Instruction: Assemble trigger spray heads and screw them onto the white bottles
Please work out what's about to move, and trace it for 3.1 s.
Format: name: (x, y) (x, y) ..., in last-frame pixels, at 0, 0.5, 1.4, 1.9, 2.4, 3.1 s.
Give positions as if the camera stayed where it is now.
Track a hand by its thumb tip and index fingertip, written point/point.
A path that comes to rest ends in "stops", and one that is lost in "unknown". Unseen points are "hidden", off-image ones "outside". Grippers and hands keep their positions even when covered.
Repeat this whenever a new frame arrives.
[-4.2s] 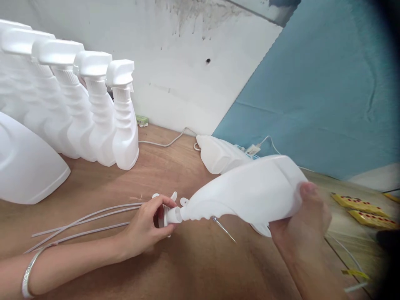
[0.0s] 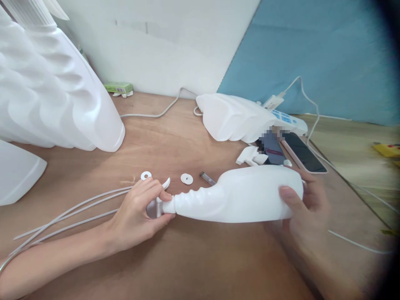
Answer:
white plastic bottle: (244, 196) (245, 196) (243, 208) (301, 284) hidden outside
left hand: (168, 206)/(165, 205) (169, 205)/(171, 197) unknown
right hand: (277, 184)/(288, 168) (284, 185)/(280, 181) (280, 177)/(263, 183) unknown

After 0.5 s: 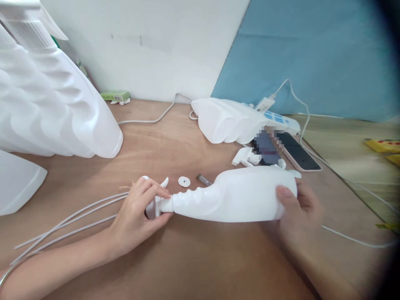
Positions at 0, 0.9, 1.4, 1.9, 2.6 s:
white plastic bottle: (241, 196) (239, 208) (286, 275) hidden outside
right hand: (277, 184)/(274, 180) (272, 176)/(257, 183) unknown

